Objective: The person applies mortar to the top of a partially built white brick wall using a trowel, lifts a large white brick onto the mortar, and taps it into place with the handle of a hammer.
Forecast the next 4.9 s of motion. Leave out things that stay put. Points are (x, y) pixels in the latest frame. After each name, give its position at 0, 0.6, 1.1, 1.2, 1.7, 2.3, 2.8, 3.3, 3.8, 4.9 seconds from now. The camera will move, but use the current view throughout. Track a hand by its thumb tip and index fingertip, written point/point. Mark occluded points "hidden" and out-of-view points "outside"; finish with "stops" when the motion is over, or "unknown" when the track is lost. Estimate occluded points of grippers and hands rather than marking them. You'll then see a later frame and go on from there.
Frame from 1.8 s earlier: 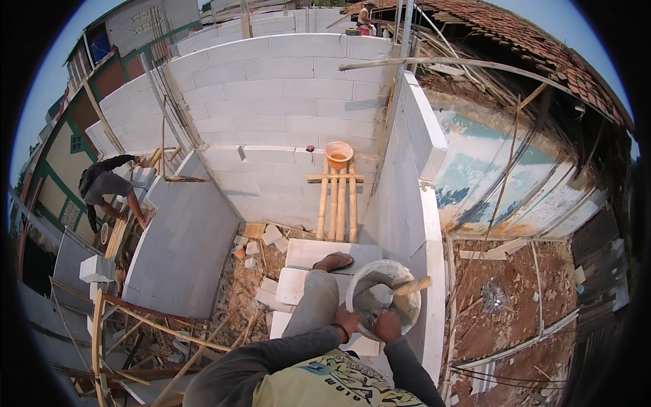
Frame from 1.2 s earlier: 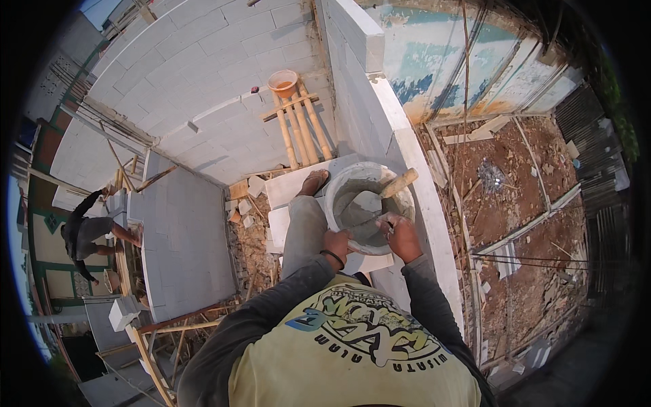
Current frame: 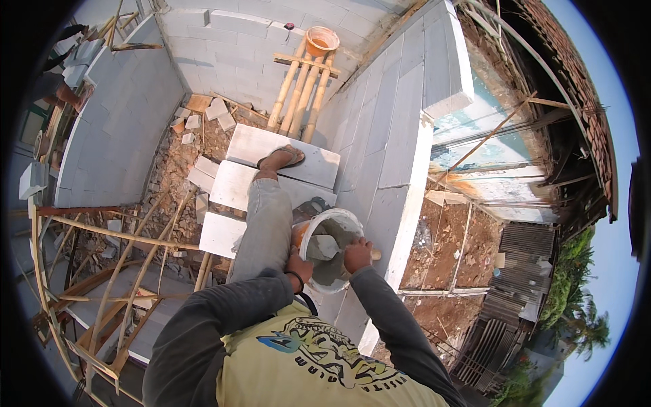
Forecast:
orange mortar bucket with white rim: (328, 249) (324, 241) (327, 239) (315, 229) (323, 235) (323, 234) (325, 237) (329, 231) (339, 197) (323, 216)
trowel with wooden handle: (337, 249) (333, 254) (332, 272) (326, 261) (331, 267) (334, 268) (338, 267) (344, 265) (355, 243) (326, 239)
left hand: (310, 262)/(296, 246) (300, 248)/(296, 238) (300, 242)/(299, 233) (291, 238)/(291, 231) (295, 242)/(293, 234) (297, 239)/(295, 233) (302, 242)/(297, 231) (303, 241)/(299, 235) (311, 210)/(310, 196) (309, 238)/(297, 219)
right hand: (349, 256)/(350, 252) (336, 283)/(342, 279) (328, 293)/(334, 290) (323, 290)/(328, 287) (321, 293)/(332, 289) (322, 292)/(333, 288) (328, 293)/(338, 289) (335, 285)/(336, 285) (342, 259)/(340, 261) (325, 253)/(332, 251)

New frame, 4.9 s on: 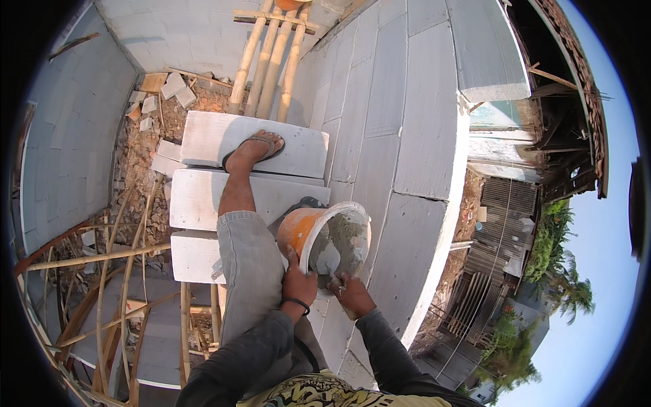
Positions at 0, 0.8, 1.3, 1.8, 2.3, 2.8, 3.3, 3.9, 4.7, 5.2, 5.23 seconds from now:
orange mortar bucket with white rim: (325, 242) (331, 236) (334, 240) (328, 243) (332, 238) (340, 240) (346, 245) (341, 274) (344, 280) (371, 256) (373, 253)
trowel with wooden handle: (330, 266) (332, 266) (346, 257) (346, 270) (341, 265) (344, 260) (345, 276) (337, 312) (355, 332) (382, 312) (384, 310)
left hand: (310, 275)/(290, 248) (309, 255)/(291, 228) (313, 259)/(297, 233) (316, 281)/(296, 247) (317, 275)/(295, 240) (318, 256)/(310, 235) (320, 259)/(319, 232) (306, 286)/(311, 263) (308, 293)/(312, 274) (334, 274)/(333, 258) (337, 272)/(336, 256)
right hand: (331, 286)/(338, 278) (338, 290)/(341, 284) (337, 283)/(346, 272) (344, 291)/(351, 274) (338, 288)/(345, 275) (343, 288)/(347, 282) (349, 302)/(354, 296) (340, 334)/(340, 327) (359, 345)/(348, 344) (386, 332)/(370, 327) (388, 330)/(372, 326)

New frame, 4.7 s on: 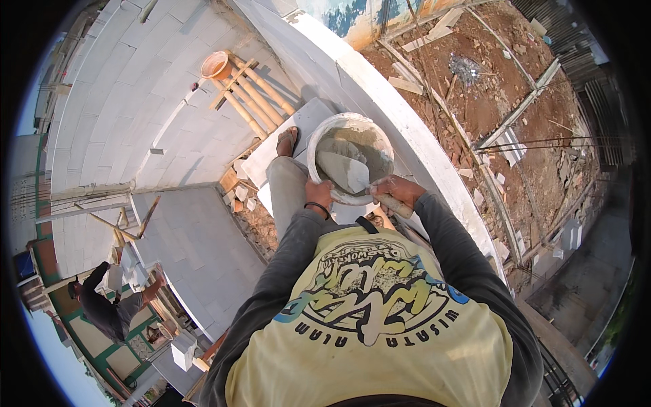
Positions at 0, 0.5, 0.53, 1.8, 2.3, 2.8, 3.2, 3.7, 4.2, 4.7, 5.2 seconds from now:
orange mortar bucket with white rim: (350, 159) (335, 132) (332, 129) (311, 107) (313, 107) (312, 111) (314, 110) (311, 113) stops
trowel with wooden handle: (361, 182) (359, 154) (358, 152) (311, 27) (320, 23) (314, 24) (327, 21) (332, 28) (326, 25) (313, 40) (342, 128)
left hand: (329, 182)/(326, 171) (319, 159)/(315, 152) (318, 156)/(314, 150) (301, 132)/(295, 125) (303, 134)/(295, 125) (303, 136)/(295, 129) (303, 134)/(294, 126) (303, 138)/(293, 129) (303, 139)/(293, 131) (304, 141)/(295, 133) (300, 145)/(282, 131)
right hand: (372, 190)/(372, 196) (375, 165)/(367, 171) (374, 162)/(366, 169) (323, 41)/(328, 37) (332, 41)/(336, 39) (324, 42)/(327, 35) (333, 38)/(338, 33) (329, 45)/(328, 34) (327, 36)/(332, 39) (321, 42)/(319, 52) (351, 148)/(357, 143)

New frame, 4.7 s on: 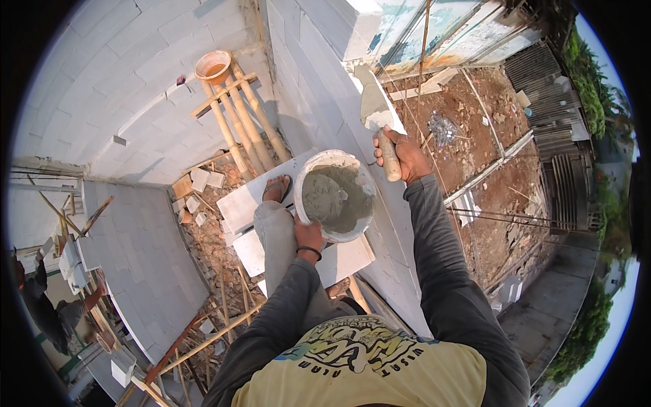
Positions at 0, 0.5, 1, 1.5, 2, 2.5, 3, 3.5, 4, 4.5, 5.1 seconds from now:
orange mortar bucket with white rim: (334, 195) (343, 208) (353, 221) (335, 193) (328, 179) (324, 182) (324, 186) (314, 190) (320, 198) (328, 195) (318, 193)
trowel with wooden handle: (378, 119) (369, 225) (364, 257) (385, 97) (391, 101) (368, 105) (354, 78) (357, 88) (377, 146) (370, 106) (348, 93)
left hand: (319, 223)/(307, 206) (323, 237)/(305, 213) (327, 250)/(320, 233) (319, 222)/(309, 207) (313, 210)/(301, 195) (309, 214)/(297, 196) (308, 214)/(297, 200) (303, 216)/(296, 205) (305, 225)/(295, 210) (310, 222)/(300, 210) (306, 216)/(296, 203)
right hand: (388, 128)/(380, 138) (374, 249)/(379, 243) (380, 264)/(367, 270) (384, 121)/(385, 125) (384, 123)/(385, 126) (377, 120)/(361, 122) (356, 85)/(339, 84) (356, 100)/(343, 95) (383, 169)/(375, 168) (356, 129)/(359, 128) (336, 94)/(330, 97)

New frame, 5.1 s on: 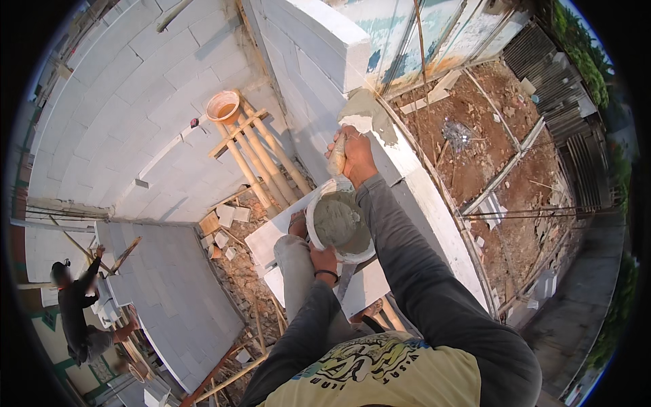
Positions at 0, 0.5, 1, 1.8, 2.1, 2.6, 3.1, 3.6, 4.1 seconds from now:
orange mortar bucket with white rim: (341, 221) (344, 220) (381, 257) (370, 234) (360, 231) (352, 234) (387, 267) (387, 259) (377, 253)
trowel with wooden handle: (354, 123) (394, 193) (379, 280) (431, 187) (436, 180) (406, 238) (384, 286) (424, 279) (460, 247)
left hand: (332, 244)/(321, 232) (332, 250)/(318, 234) (357, 286)/(346, 264) (348, 261)/(345, 248) (340, 258)/(333, 242) (333, 258)/(324, 243) (362, 291)/(351, 269) (363, 287)/(356, 268) (354, 279)/(348, 262)
right hand: (343, 126)/(338, 130) (389, 203)/(383, 208) (387, 305)/(389, 300) (428, 209)/(431, 206) (423, 196)/(423, 200) (397, 258)/(399, 258) (397, 304)/(396, 300) (430, 298)/(422, 297) (453, 267)/(457, 265)

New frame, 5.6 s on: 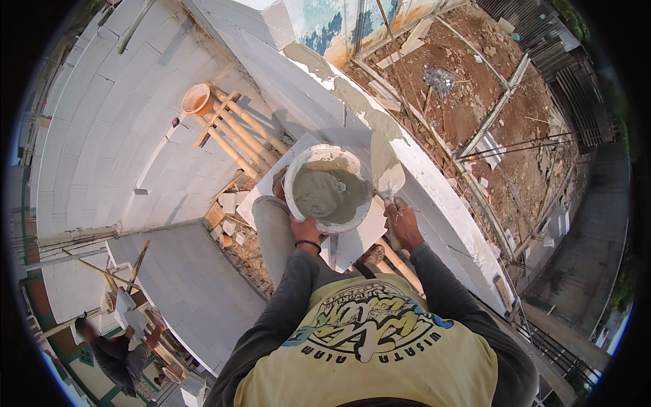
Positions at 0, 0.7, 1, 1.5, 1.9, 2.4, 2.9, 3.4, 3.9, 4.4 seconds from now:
orange mortar bucket with white rim: (328, 189) (315, 169) (335, 174) (328, 176) (314, 167) (310, 166) (325, 185) (313, 206) (342, 204) (370, 209)
trowel with wooden handle: (389, 181) (354, 176) (336, 200) (360, 190) (352, 98) (325, 102) (371, 141) (336, 118) (384, 161) (391, 218)
left hand: (314, 217)/(305, 205) (303, 197)/(288, 183) (317, 201)/(301, 183) (313, 207)/(304, 193) (303, 196)/(290, 185) (296, 194)/(287, 182) (309, 211)/(300, 199) (321, 234)/(311, 221) (329, 232)/(319, 217) (346, 234)/(334, 216)
right hand: (384, 199)/(384, 203) (367, 197)/(372, 192) (348, 217)/(353, 216) (382, 202)/(373, 208) (356, 114)/(365, 112) (314, 110)/(313, 117) (360, 148)/(357, 154) (312, 138)/(312, 137) (375, 172)/(370, 177) (393, 245)/(395, 242)

